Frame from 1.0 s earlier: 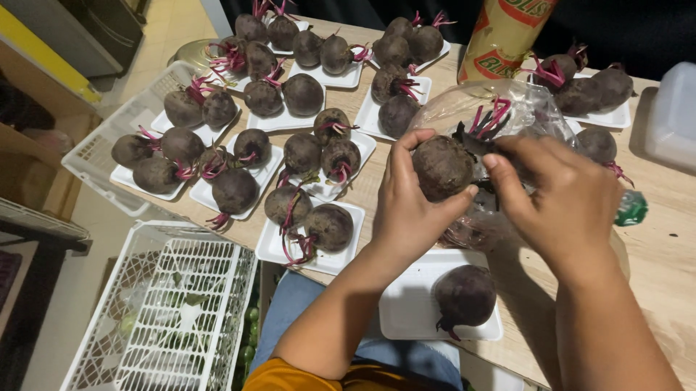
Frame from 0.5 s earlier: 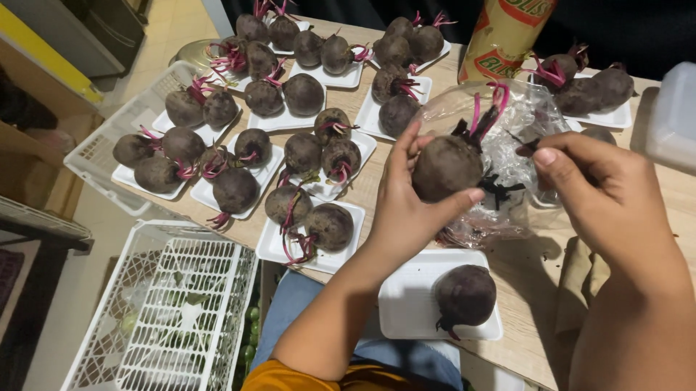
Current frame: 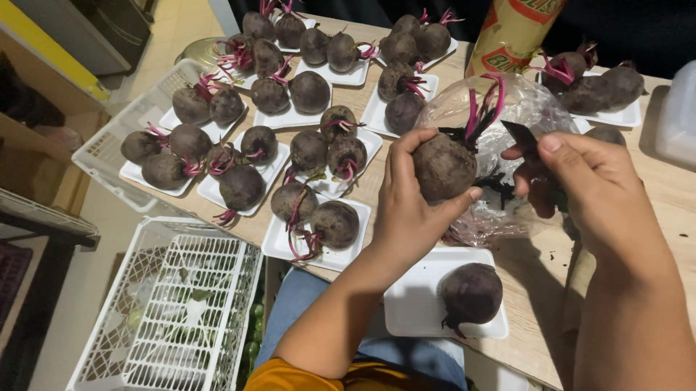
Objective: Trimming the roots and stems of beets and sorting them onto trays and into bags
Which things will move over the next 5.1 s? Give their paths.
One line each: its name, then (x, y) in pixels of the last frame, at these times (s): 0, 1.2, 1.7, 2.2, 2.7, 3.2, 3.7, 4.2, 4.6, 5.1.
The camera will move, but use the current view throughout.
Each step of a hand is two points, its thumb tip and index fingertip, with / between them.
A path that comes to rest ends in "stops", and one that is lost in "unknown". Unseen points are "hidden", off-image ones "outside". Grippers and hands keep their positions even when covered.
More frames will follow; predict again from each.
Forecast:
beet with long pink stems: (445, 166) (466, 175) (477, 167) (466, 151) (469, 156) (461, 153) (457, 159) (462, 162) (458, 164) (468, 160)
green-handled knife with dark blade: (537, 161) (524, 160) (539, 176) (554, 147) (523, 152) (512, 152) (501, 156) (503, 153) (516, 149) (535, 151)
left hand: (476, 192)/(430, 135) (491, 201)/(458, 141) (494, 192)/(468, 132) (490, 180)/(449, 111) (496, 182)/(462, 119) (493, 179)/(449, 116) (484, 187)/(453, 125) (490, 189)/(454, 128) (485, 189)/(442, 130) (487, 176)/(447, 120)
right hand: (543, 141)/(528, 171) (535, 156)/(534, 191) (536, 148)/(511, 185) (560, 133)/(550, 172) (530, 155)/(524, 154) (506, 155)/(507, 148) (499, 160)/(495, 147) (500, 157)/(499, 149) (516, 151)/(515, 143) (548, 150)/(540, 164)

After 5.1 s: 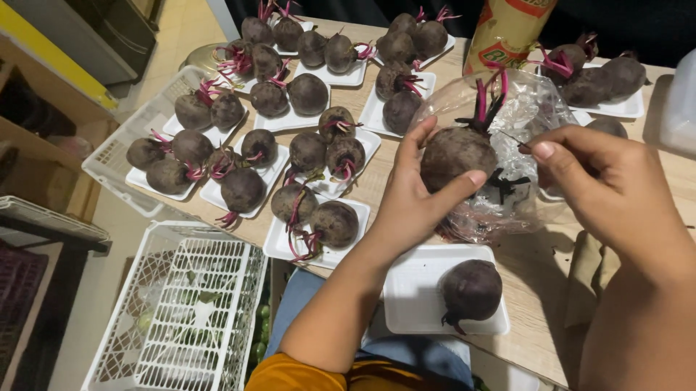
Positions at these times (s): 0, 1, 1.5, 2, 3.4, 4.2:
beet with long pink stems: (458, 159) (457, 163) (473, 156) (469, 144) (463, 152) (469, 157)
green-handled knife with dark blade: (526, 148) (523, 151) (539, 161) (549, 137) (529, 152) (532, 139)
left hand: (476, 174)/(437, 119) (471, 183)/(452, 128) (493, 181)/(464, 118) (493, 170)/(458, 109) (491, 174)/(446, 120) (499, 178)/(458, 120)
right hand: (539, 146)/(532, 160) (532, 144)/(525, 173) (540, 133)/(521, 171) (562, 135)/(555, 141) (537, 161)/(548, 150) (542, 126)/(531, 175)

